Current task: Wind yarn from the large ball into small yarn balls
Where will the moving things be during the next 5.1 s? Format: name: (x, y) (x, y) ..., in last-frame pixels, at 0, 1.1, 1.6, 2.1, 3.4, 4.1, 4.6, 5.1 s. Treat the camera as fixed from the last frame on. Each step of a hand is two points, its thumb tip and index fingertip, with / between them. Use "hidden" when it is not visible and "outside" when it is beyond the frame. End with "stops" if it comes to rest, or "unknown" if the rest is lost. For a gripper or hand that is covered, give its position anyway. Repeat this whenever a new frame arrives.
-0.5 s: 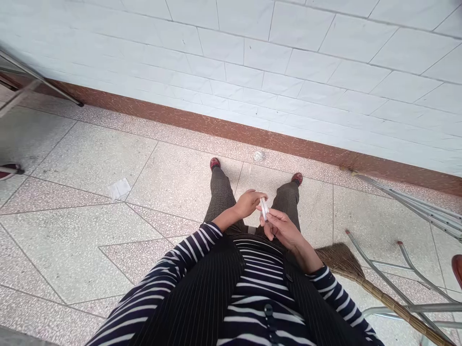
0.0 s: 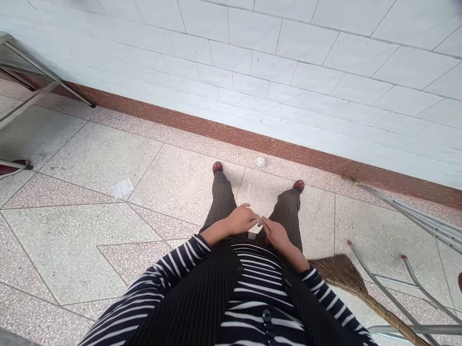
small white yarn ball: (260, 221) (260, 224) (271, 186) (289, 206) (276, 205) (264, 217) (259, 218) (272, 202)
left hand: (258, 222)/(253, 227) (260, 212)/(257, 216) (267, 166)/(267, 171) unknown
right hand: (261, 223)/(257, 224) (258, 237)/(257, 227) (266, 200)/(263, 180) (283, 232)/(279, 199) (264, 224)/(270, 198) (263, 241)/(256, 213) (253, 235)/(251, 221) (263, 219)/(266, 197)

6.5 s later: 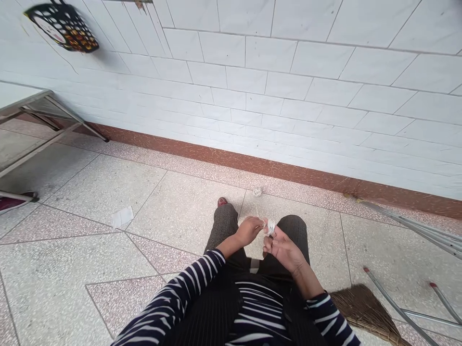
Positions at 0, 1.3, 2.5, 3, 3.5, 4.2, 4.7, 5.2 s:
small white yarn ball: (271, 228) (271, 235) (275, 232) (277, 234) (276, 231) (267, 243) (269, 240) (270, 234)
left hand: (263, 226)/(264, 229) (259, 232)/(261, 239) (259, 232)/(260, 239) (261, 234)/(261, 241) (263, 244)/(261, 251) (262, 239)/(259, 244) (260, 228)/(261, 232) (259, 241)/(257, 244)
right hand: (272, 242)/(264, 223) (267, 252)/(263, 229) (269, 247)/(267, 225) (270, 248)/(268, 227) (269, 247)/(268, 222) (261, 262)/(264, 253) (268, 261)/(260, 238) (263, 256)/(263, 231)

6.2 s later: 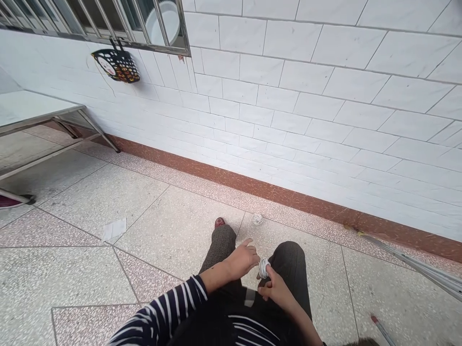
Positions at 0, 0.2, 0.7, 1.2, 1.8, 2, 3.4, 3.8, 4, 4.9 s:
small white yarn ball: (263, 268) (265, 274) (266, 267) (266, 262) (269, 263) (268, 262) (270, 258) (278, 255) (269, 259) (267, 262)
left hand: (259, 264)/(255, 267) (261, 261)/(258, 266) (266, 265)/(270, 272) (266, 259)/(273, 272) (270, 262)/(270, 265) (267, 260)/(267, 261) (269, 259)/(269, 258) (259, 252)/(258, 256) (265, 242)/(266, 244) (264, 250)/(265, 258)
right hand: (256, 291)/(258, 273) (258, 286)/(255, 275) (270, 266)/(262, 264) (270, 262)/(263, 263) (269, 266)/(265, 262) (273, 269)/(268, 258) (270, 257)/(271, 253) (275, 255)/(276, 252) (269, 260)/(270, 257) (267, 262)/(266, 265)

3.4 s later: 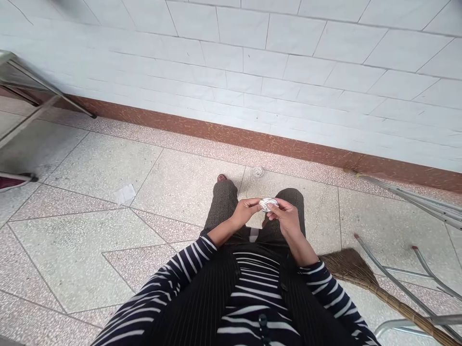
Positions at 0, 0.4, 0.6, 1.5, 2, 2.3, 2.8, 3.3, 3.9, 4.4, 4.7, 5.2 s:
small white yarn ball: (268, 205) (276, 202) (267, 206) (265, 208) (274, 201) (262, 218) (262, 212) (263, 212) (275, 196) (266, 211) (273, 201) (268, 213)
left hand: (267, 206)/(268, 205) (257, 201)/(257, 204) (262, 192)/(263, 193) (262, 199)/(263, 205) (262, 214)/(259, 220) (259, 209)/(260, 213) (266, 222)/(264, 223) (263, 213)/(261, 222) (265, 221)/(263, 225) (261, 207)/(259, 214) (262, 219)/(258, 223) (261, 213)/(257, 219)
right hand: (268, 205)/(269, 200) (273, 202)/(274, 199) (267, 206)/(268, 204) (265, 208)/(264, 211) (268, 203)/(274, 205) (263, 220)/(263, 219) (262, 213)/(263, 214) (262, 216)/(262, 205) (274, 197)/(273, 194) (267, 213)/(266, 210) (270, 205)/(274, 203) (270, 213)/(270, 212)

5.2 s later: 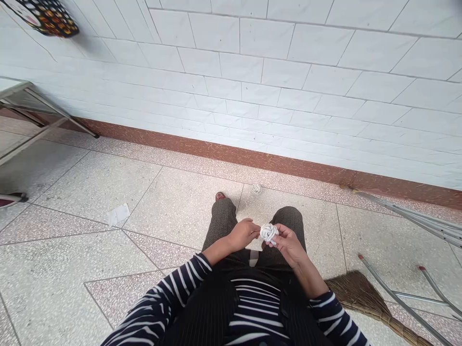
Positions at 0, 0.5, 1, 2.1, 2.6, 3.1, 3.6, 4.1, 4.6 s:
right hand: (270, 234)/(270, 233) (261, 237)/(267, 235) (272, 235)/(273, 233) (267, 227)/(270, 222) (270, 226)/(268, 217) (262, 239)/(263, 231) (264, 244)/(264, 230) (265, 240)/(265, 232) (263, 241)/(263, 234)

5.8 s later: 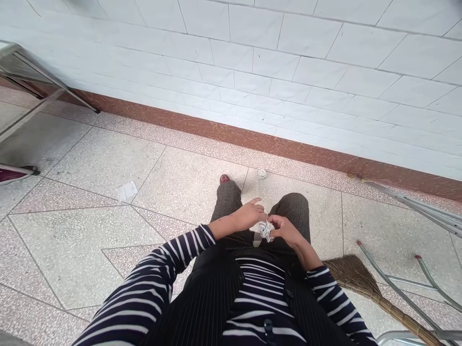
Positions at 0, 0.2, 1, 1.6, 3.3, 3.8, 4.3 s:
small white yarn ball: (266, 230) (272, 222) (267, 230) (272, 211) (297, 220) (282, 198) (296, 186)
left hand: (263, 217)/(262, 221) (264, 214)/(264, 217) (262, 216)/(259, 219) (263, 221)/(259, 223) (258, 191)/(256, 194) (273, 199)/(279, 189) (275, 207)/(273, 213)
right hand: (266, 234)/(266, 226) (272, 226)/(274, 220) (268, 234)/(268, 225) (268, 214)/(272, 207) (294, 224)/(299, 209) (279, 204)/(286, 193) (292, 189)/(297, 184)

